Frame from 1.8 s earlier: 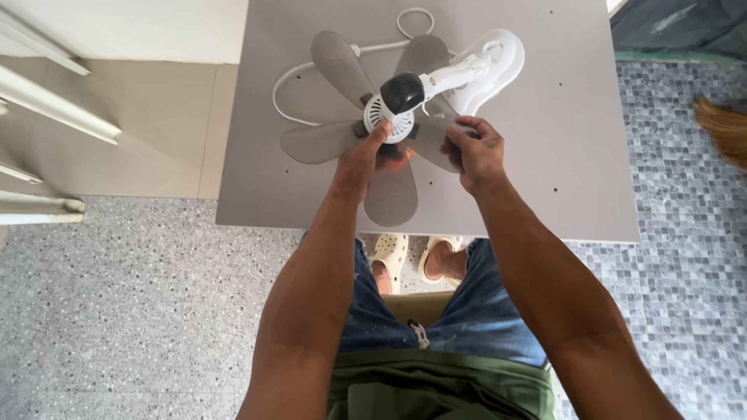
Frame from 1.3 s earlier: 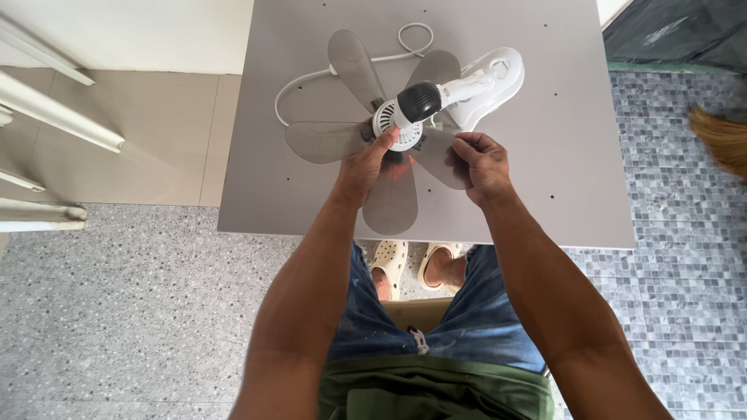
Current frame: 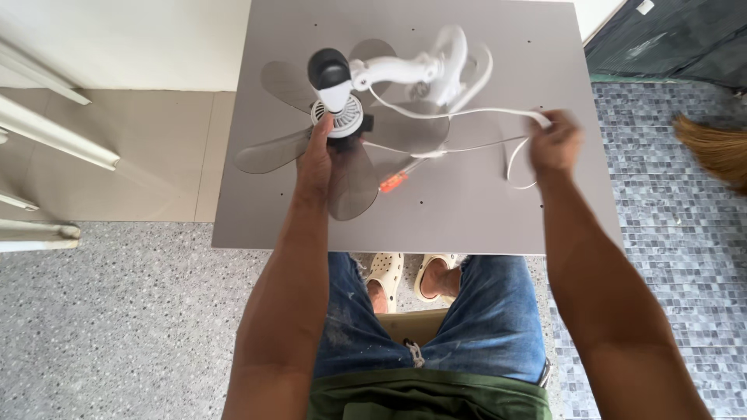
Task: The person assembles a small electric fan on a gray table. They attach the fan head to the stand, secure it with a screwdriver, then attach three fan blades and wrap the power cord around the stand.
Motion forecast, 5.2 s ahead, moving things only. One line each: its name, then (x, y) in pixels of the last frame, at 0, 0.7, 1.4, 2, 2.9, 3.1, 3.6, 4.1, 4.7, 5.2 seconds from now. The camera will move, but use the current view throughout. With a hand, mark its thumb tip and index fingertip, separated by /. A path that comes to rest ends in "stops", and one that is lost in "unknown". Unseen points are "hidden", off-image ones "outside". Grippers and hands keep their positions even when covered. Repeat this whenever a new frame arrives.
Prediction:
white clip fan with gray blades: (338, 111) (338, 114) (330, 119) (336, 124) (324, 135) (318, 132) (331, 138) stops
white power cord: (514, 113) (494, 121) (538, 118) (512, 190) (509, 192) (498, 131) (507, 124) (496, 167) (463, 87) (437, 104)
left hand: (329, 114)/(348, 110) (329, 120)/(344, 114) (362, 148)/(344, 170) (394, 157)/(381, 152) (371, 98)/(368, 85) (369, 92)/(368, 76) (418, 151)/(420, 127) (377, 39)/(396, 48) (430, 84)/(422, 98) (420, 97)/(399, 80)
right hand: (531, 117)/(536, 118) (501, 121)/(503, 119) (485, 167)/(497, 128) (424, 186)/(426, 180) (502, 139)/(503, 146) (498, 138)/(513, 124) (471, 152)/(473, 149) (434, 155)/(422, 137) (462, 71)/(461, 70) (440, 126)/(429, 116)

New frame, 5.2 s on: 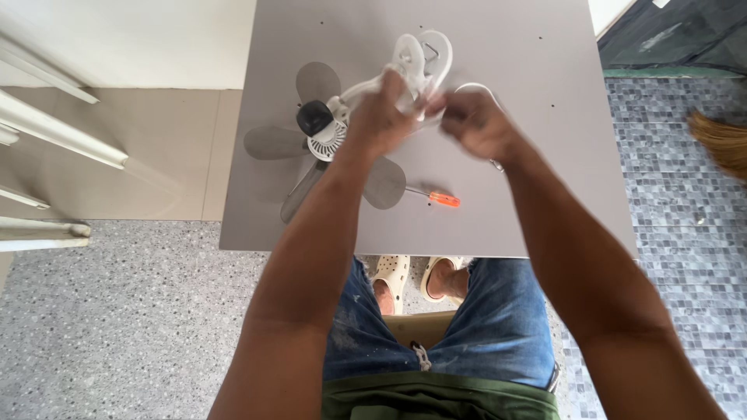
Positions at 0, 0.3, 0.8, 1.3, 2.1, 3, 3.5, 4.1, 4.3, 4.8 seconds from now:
white power cord: (438, 105) (431, 109) (401, 154) (427, 118) (433, 116) (425, 135) (419, 125) (425, 118) (424, 124) (428, 125)
left hand: (421, 99)/(399, 82) (436, 108)/(429, 102) (368, 47)/(380, 73) (430, 126)/(425, 113) (431, 130)/(412, 128) (401, 149)/(400, 144) (400, 136)/(404, 126) (410, 114)/(407, 99) (417, 124)/(410, 125) (429, 126)/(407, 122)
right hand: (441, 127)/(430, 117) (443, 108)/(442, 115) (426, 161)/(433, 165) (444, 94)/(447, 95) (445, 91)/(449, 98) (452, 89)/(450, 91) (432, 121)/(436, 128) (429, 154)/(421, 144) (437, 121)/(431, 117) (437, 120)/(424, 111)

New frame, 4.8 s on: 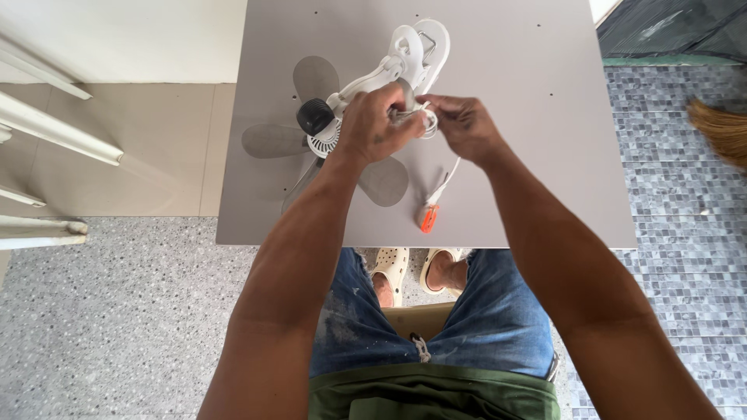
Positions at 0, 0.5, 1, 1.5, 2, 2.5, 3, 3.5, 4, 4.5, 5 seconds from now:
white power cord: (420, 118) (412, 98) (420, 124) (418, 102) (404, 84) (417, 88) (420, 88) (414, 89) (420, 93) (414, 107) (412, 94)
left hand: (420, 119)/(398, 115) (397, 81)/(393, 82) (410, 136)/(404, 116) (404, 101)/(402, 77) (393, 92)/(393, 69) (404, 91)/(402, 96) (409, 88)/(401, 98) (407, 94)/(400, 99) (421, 112)/(416, 97) (414, 130)/(408, 116) (418, 113)/(390, 72)
right hand: (429, 113)/(416, 104) (410, 138)/(406, 133) (427, 116)/(423, 110) (425, 116)/(416, 120) (479, 96)/(491, 83) (465, 80)/(472, 64) (421, 104)/(424, 90) (423, 102)/(418, 84) (432, 93)/(429, 91) (429, 102)/(424, 83) (423, 105)/(444, 94)

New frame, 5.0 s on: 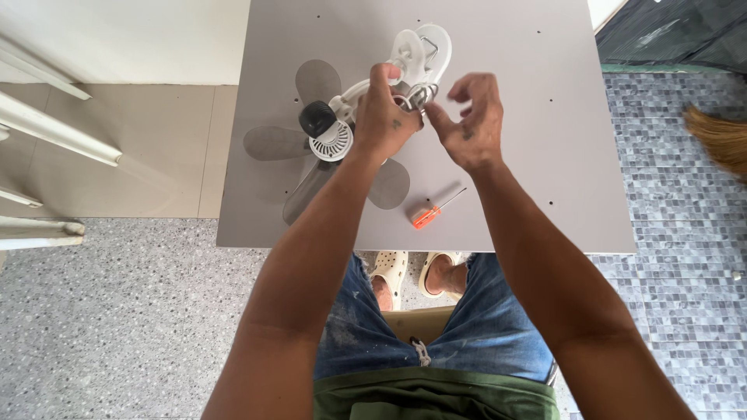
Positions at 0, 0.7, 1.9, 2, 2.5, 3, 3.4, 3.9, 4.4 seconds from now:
white power cord: (418, 97) (408, 109) (411, 133) stops
left hand: (424, 116)/(396, 75) (408, 121)/(395, 110) (370, 145)/(347, 90) (373, 156)/(349, 98) (386, 177)/(357, 122) (398, 209)/(377, 151) (410, 228)/(390, 165) (410, 297)/(386, 181) (418, 323)/(382, 181)
right hand: (429, 109)/(450, 98) (452, 118)/(455, 125) (425, 157)/(436, 130) (429, 161)/(441, 132) (442, 177)/(457, 144) (446, 196)/(459, 158) (448, 215)/(462, 171) (445, 271)/(463, 184) (452, 288)/(472, 186)

